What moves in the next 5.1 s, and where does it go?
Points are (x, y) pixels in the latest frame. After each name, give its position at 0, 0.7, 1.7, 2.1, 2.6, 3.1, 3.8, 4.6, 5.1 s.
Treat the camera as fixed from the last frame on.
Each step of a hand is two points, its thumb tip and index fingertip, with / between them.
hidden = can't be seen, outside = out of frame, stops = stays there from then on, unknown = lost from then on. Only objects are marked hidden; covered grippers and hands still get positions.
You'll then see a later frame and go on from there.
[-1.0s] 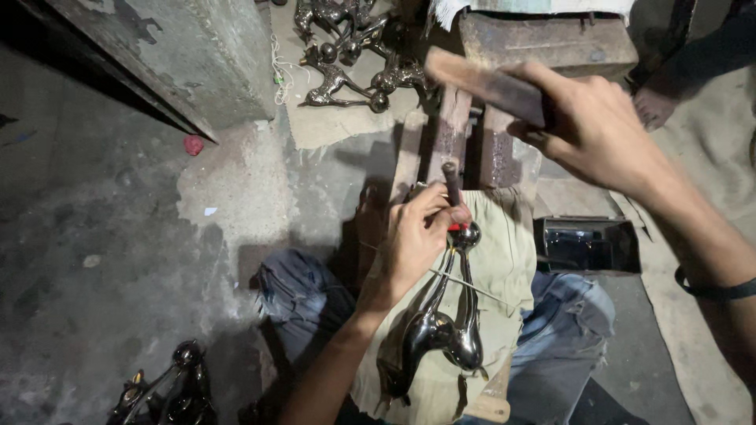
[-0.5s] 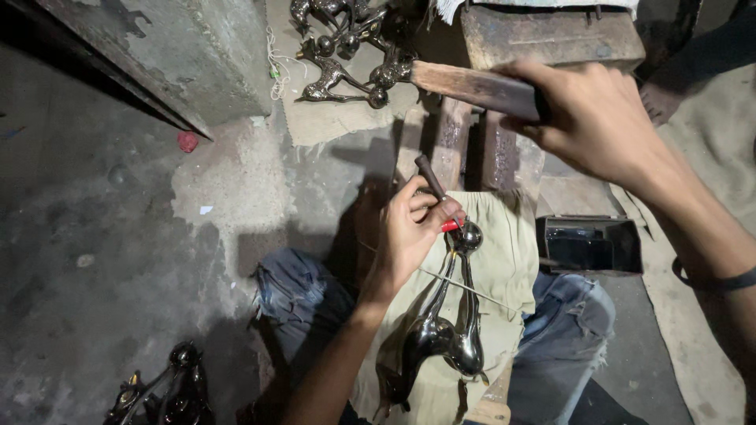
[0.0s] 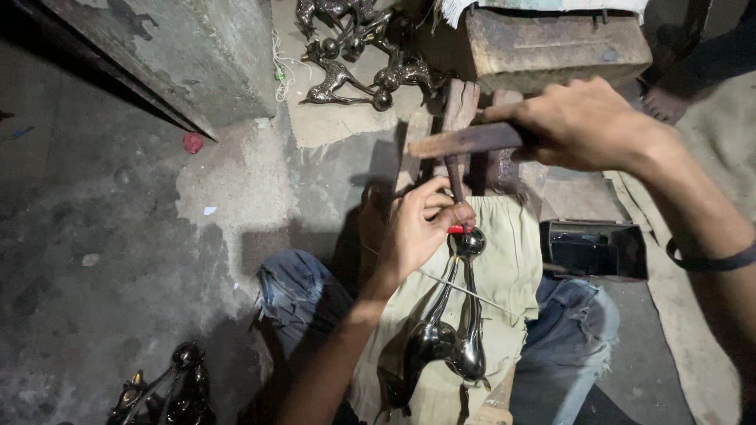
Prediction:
flat wooden striking stick: (484, 138) (570, 110) (468, 141) (495, 167) (582, 324) (591, 306) (652, 286) (605, 266) (678, 279)
dark metal chisel punch: (456, 189) (470, 187) (435, 195) (408, 193) (433, 205) (501, 218) (513, 236) (502, 226) (504, 230)
left hand: (468, 205)/(461, 194) (475, 206)/(476, 198) (449, 208)/(447, 207) (428, 203)/(424, 196) (443, 228)/(446, 208) (474, 212)/(518, 212) (465, 221)/(524, 229) (473, 221)/(519, 218) (475, 225)/(513, 224)
right hand: (503, 136)/(479, 92) (533, 153)/(545, 94) (492, 140)/(463, 95) (549, 203)/(504, 140) (541, 315)/(554, 317) (546, 312)/(564, 302) (583, 272)/(662, 263) (568, 273)/(603, 249) (602, 260)/(667, 246)

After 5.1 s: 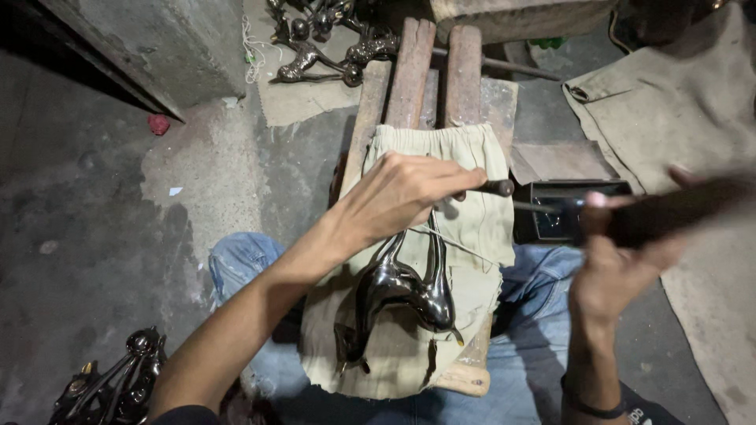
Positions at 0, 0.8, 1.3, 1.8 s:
flat wooden striking stick: (667, 213) (556, 203) (587, 215) (598, 281)
dark metal chisel punch: (477, 185) (482, 191) (477, 199) (387, 107)
left hand: (447, 185)/(485, 176) (448, 186)/(493, 180) (444, 195)/(483, 186) (407, 130)/(416, 118)
right hand: (584, 206)/(651, 177) (560, 218)/(601, 182) (571, 226)/(601, 189) (557, 276)/(590, 253)

